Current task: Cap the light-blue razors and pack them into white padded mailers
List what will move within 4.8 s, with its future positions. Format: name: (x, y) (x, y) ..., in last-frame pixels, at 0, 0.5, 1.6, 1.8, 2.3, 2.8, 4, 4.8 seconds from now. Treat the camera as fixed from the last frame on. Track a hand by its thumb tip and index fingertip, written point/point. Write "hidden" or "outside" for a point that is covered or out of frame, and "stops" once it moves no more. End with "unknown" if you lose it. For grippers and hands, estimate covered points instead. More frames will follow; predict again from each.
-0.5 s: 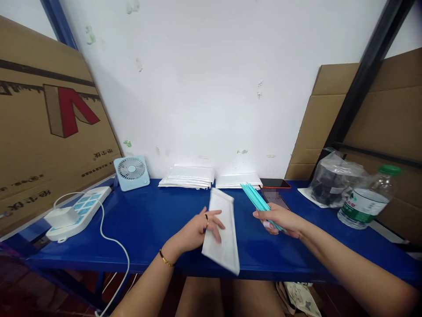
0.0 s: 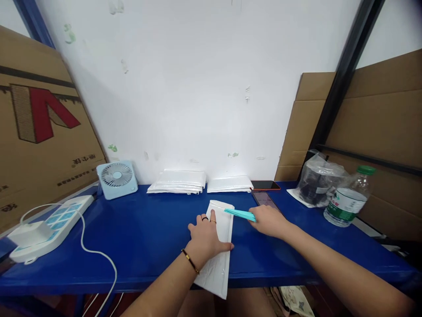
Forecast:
white padded mailer: (216, 248) (204, 221) (201, 217) (204, 216) (198, 219) stops
bundle of light-blue razors: (245, 215) (250, 216) (233, 211) (235, 206) (231, 219) (229, 215) (226, 219) hidden
left hand: (228, 245)/(212, 211) (203, 226)/(216, 205) (222, 219)/(221, 213) (222, 215)/(220, 209) (222, 235)/(219, 203) stops
right hand: (252, 218)/(255, 221) (261, 219)/(260, 216) (235, 222)/(223, 197) (236, 188)/(228, 187) (236, 215)/(233, 202) (231, 220)/(229, 213) (230, 223)/(227, 215) (228, 214)/(232, 218)

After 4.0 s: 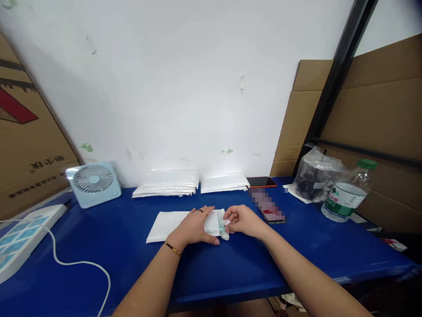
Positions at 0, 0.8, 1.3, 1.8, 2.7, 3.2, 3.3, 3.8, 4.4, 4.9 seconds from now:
white padded mailer: (187, 225) (188, 227) (203, 223) (203, 206) (223, 178) stops
white padded mailer: (168, 179) (168, 179) (168, 179) (168, 179) (168, 179) (170, 184) (180, 195) (193, 200) (196, 192) (196, 196)
left hand: (218, 247)/(215, 208) (221, 247)/(217, 208) (225, 235)/(229, 216) (209, 206)/(213, 201) (176, 190)/(175, 188) (164, 185)/(168, 183) (161, 186)/(167, 182) (175, 189)/(179, 183) (185, 171)/(184, 169) (183, 170)/(181, 169)
right hand: (227, 229)/(223, 220) (224, 218)/(229, 222) (227, 214)/(227, 216) (229, 203)/(228, 198) (207, 183)/(205, 171) (196, 195)/(192, 194) (202, 208)/(197, 206) (227, 227)/(218, 200) (232, 230)/(223, 198) (218, 225)/(213, 205)

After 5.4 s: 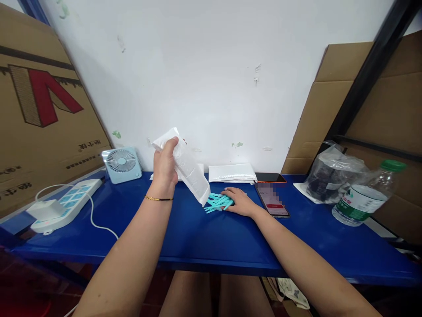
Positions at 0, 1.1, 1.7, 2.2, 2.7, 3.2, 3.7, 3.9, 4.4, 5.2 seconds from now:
white padded mailer: (185, 167) (151, 200) stops
left hand: (176, 139)/(179, 140) (201, 193)/(196, 191) (216, 195)/(215, 196) (213, 192)/(213, 190) (218, 195)/(216, 196) (216, 198)/(214, 196) (212, 190)/(213, 192) (216, 198)/(214, 197) (211, 194)/(209, 194) (214, 193)/(212, 192)
right hand: (224, 209)/(221, 194) (239, 199)/(235, 189) (234, 193)/(232, 192) (238, 191)/(237, 193) (236, 194)/(237, 195) (229, 197)/(229, 196) (235, 192)/(236, 192) (236, 201)/(236, 200) (241, 192)/(241, 193) (236, 194)/(237, 194)

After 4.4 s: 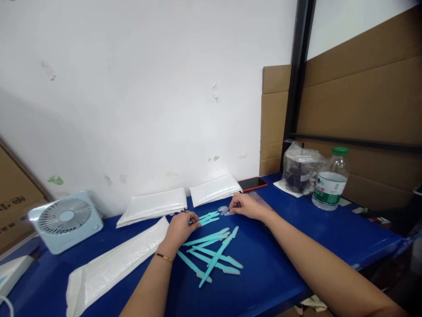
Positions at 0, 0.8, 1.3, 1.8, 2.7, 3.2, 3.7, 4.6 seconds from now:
light-blue razor: (224, 257) (224, 257) (224, 257) (224, 257) (224, 257) (224, 257) (224, 257) (214, 234)
light-blue razor: (208, 239) (208, 239) (208, 239) (219, 236) (203, 221) hidden hidden hidden
left hand: (200, 224)/(198, 224) (203, 222)/(200, 222) (202, 222)/(200, 223) (214, 238)/(210, 240) (206, 225)/(203, 219) (214, 232)/(211, 236) (220, 260)/(214, 255) (212, 236)/(208, 237)
right hand: (232, 211)/(232, 212) (227, 215)/(228, 214) (228, 215)/(229, 215) (228, 236)/(227, 233) (241, 239)/(239, 234) (237, 218)/(237, 216) (234, 250)/(231, 243) (226, 238)/(228, 236)

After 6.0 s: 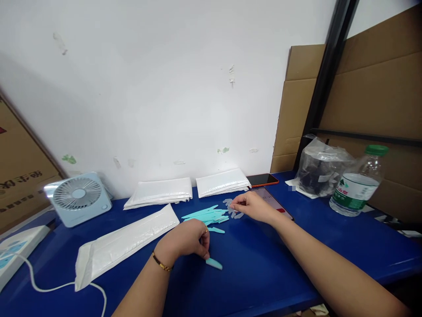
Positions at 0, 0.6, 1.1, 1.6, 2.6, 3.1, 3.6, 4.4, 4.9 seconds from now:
light-blue razor: (210, 261) (215, 232) (206, 204) (206, 207) (207, 208) (211, 211) (212, 211) (216, 218) hidden
clear razor cap: hidden (225, 231) (231, 196) (228, 199) (226, 199) (222, 205) (224, 205) hidden hidden
left hand: (208, 259)/(207, 252) (210, 237)/(208, 236) (204, 205)/(206, 210) (207, 209)/(207, 212) (209, 209)/(208, 214) (214, 216)/(212, 208) (224, 246)/(227, 225) (212, 223)/(211, 224) (214, 226)/(212, 225)
right hand: (232, 207)/(233, 212) (224, 238)/(229, 239) (233, 199)/(227, 198) (231, 202)/(228, 197) (231, 200)/(227, 196) (228, 205)/(223, 201) (229, 204)/(226, 201) (246, 211)/(245, 212) (237, 211)/(237, 212)

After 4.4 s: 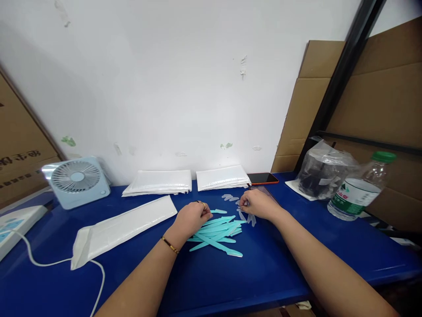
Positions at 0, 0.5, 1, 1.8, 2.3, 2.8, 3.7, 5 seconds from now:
light-blue razor: (216, 221) (218, 217) (215, 210) (217, 209) (219, 210) hidden hidden hidden
light-blue razor: hidden hidden hidden (215, 217) (217, 220) (219, 213) (219, 212) (216, 202)
left hand: (210, 215)/(209, 216) (211, 218)/(209, 218) (208, 213)/(207, 213) (210, 209)/(210, 208) (212, 217)/(212, 219) (209, 213)/(209, 217) (208, 211)/(208, 214) (211, 207)/(210, 208)
right hand: (245, 206)/(243, 208) (236, 206)/(235, 207) (233, 206)/(231, 207) (232, 206)/(226, 205) (240, 214)/(237, 215) (237, 211)/(234, 214) (236, 210)/(234, 214) (235, 195)/(236, 193)

